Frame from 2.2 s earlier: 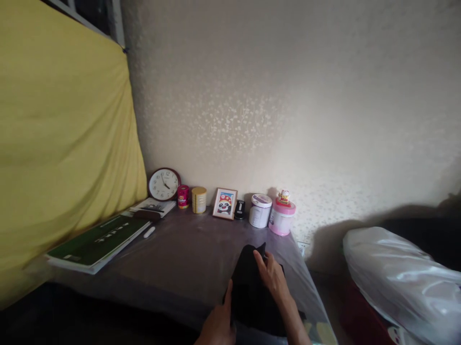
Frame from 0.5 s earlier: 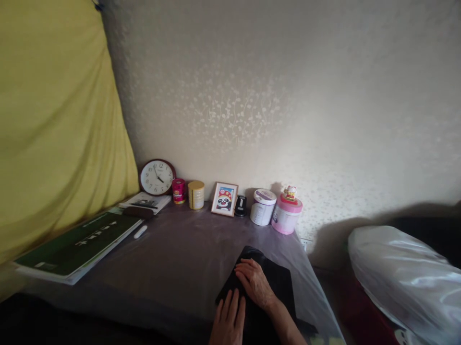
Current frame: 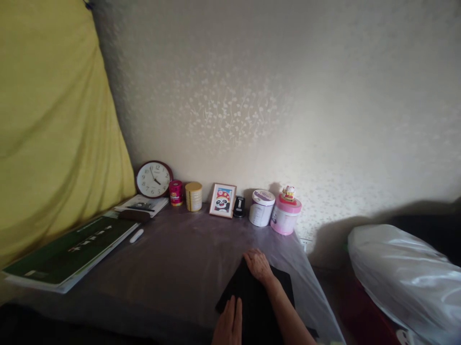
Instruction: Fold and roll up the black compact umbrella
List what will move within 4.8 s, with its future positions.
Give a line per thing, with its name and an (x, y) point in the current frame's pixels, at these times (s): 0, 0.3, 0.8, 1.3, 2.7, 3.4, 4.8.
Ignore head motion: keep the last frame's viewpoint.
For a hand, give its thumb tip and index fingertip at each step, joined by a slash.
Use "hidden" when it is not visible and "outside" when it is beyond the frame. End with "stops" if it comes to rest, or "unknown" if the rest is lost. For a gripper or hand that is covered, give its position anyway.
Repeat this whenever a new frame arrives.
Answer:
left hand: (226, 326)/(240, 301) (229, 338)/(240, 302) outside/(238, 301) outside/(238, 302) (231, 329)/(244, 304) outside/(242, 299) outside/(238, 300)
right hand: (245, 253)/(242, 260) (267, 254)/(265, 250) (285, 297)/(286, 293) (259, 271)/(256, 264) (236, 284)/(229, 287) (265, 256)/(262, 252) unknown

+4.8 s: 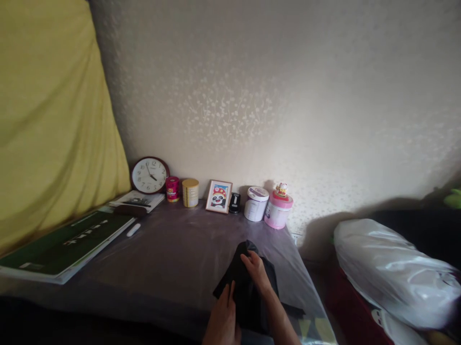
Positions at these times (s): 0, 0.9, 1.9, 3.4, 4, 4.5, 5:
left hand: (230, 333)/(234, 286) (233, 330)/(240, 287) (227, 330)/(237, 283) (229, 335)/(234, 282) (224, 327)/(228, 289) (226, 331)/(236, 286) (223, 319)/(234, 285)

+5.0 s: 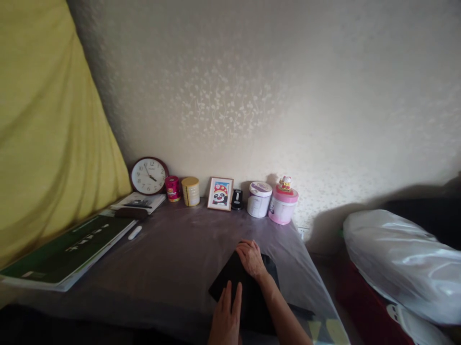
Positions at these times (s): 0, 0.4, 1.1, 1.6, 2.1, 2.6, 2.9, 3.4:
left hand: (228, 322)/(239, 286) (230, 334)/(234, 281) (227, 330)/(231, 278) (225, 329)/(233, 281) (228, 332)/(233, 283) (227, 331)/(228, 293) (229, 322)/(231, 293) (227, 328)/(236, 283)
right hand: (238, 248)/(232, 251) (266, 252)/(263, 248) (273, 262)/(272, 269) (275, 259)/(275, 274) (252, 242)/(248, 247) (238, 250)/(235, 254) (236, 254)/(231, 258) (234, 267)/(228, 267)

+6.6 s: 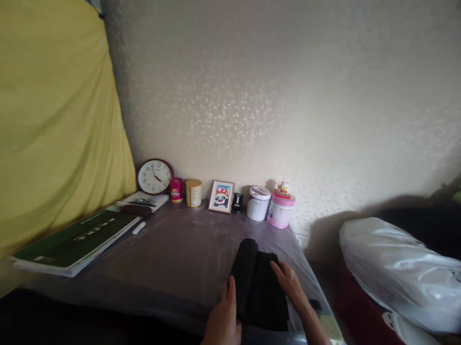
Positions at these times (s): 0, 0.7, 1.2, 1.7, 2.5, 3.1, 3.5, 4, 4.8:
black compact umbrella: (256, 285) (251, 282) (250, 283) (251, 282) (254, 286) (255, 285) (253, 283) (248, 281) (246, 281)
left hand: (230, 325)/(232, 276) (230, 329)/(235, 279) (232, 315)/(229, 288) (234, 324)/(237, 282) (230, 335)/(235, 281) (228, 333)/(234, 279) (228, 336)/(235, 281) (228, 337)/(234, 282) (227, 327)/(228, 290)
right hand: (273, 261)/(273, 268) (244, 249)/(245, 247) (239, 254)/(236, 260) (235, 267)/(229, 272) unknown

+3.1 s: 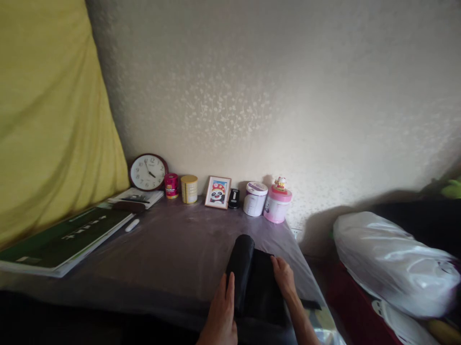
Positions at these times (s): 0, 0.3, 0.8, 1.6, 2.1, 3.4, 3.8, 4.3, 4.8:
black compact umbrella: (251, 280) (250, 278) (245, 276) (243, 276) (245, 275) (244, 275) (241, 274) stops
left hand: (225, 327)/(230, 275) (225, 330)/(232, 276) (225, 331)/(231, 277) (224, 321)/(225, 285) (227, 324)/(230, 277) (221, 317)/(226, 271) (222, 317)/(224, 272) (221, 316)/(220, 282) (223, 312)/(232, 275)
right hand: (273, 257)/(271, 266) (264, 243)/(262, 254) (244, 238)/(242, 240) (229, 261)/(228, 250) (232, 261)/(227, 259) (260, 251)/(257, 255) (246, 241)/(244, 241) (231, 248)/(228, 245) (227, 251)/(224, 249)

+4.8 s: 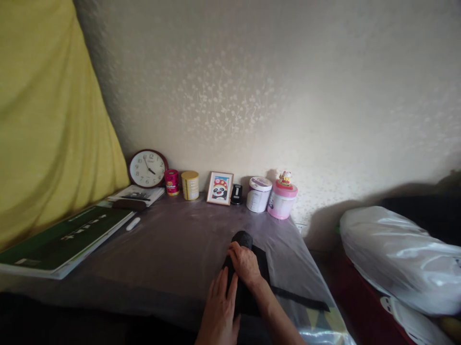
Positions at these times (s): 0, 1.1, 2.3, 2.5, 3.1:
left hand: (229, 313)/(237, 275) (222, 310)/(229, 268) (222, 309)/(224, 269) (222, 310)/(216, 266) (222, 316)/(226, 270)
right hand: (231, 250)/(228, 248) (275, 252)/(268, 257) (232, 244)/(229, 244) (232, 246)/(230, 244) (231, 256)/(225, 257)

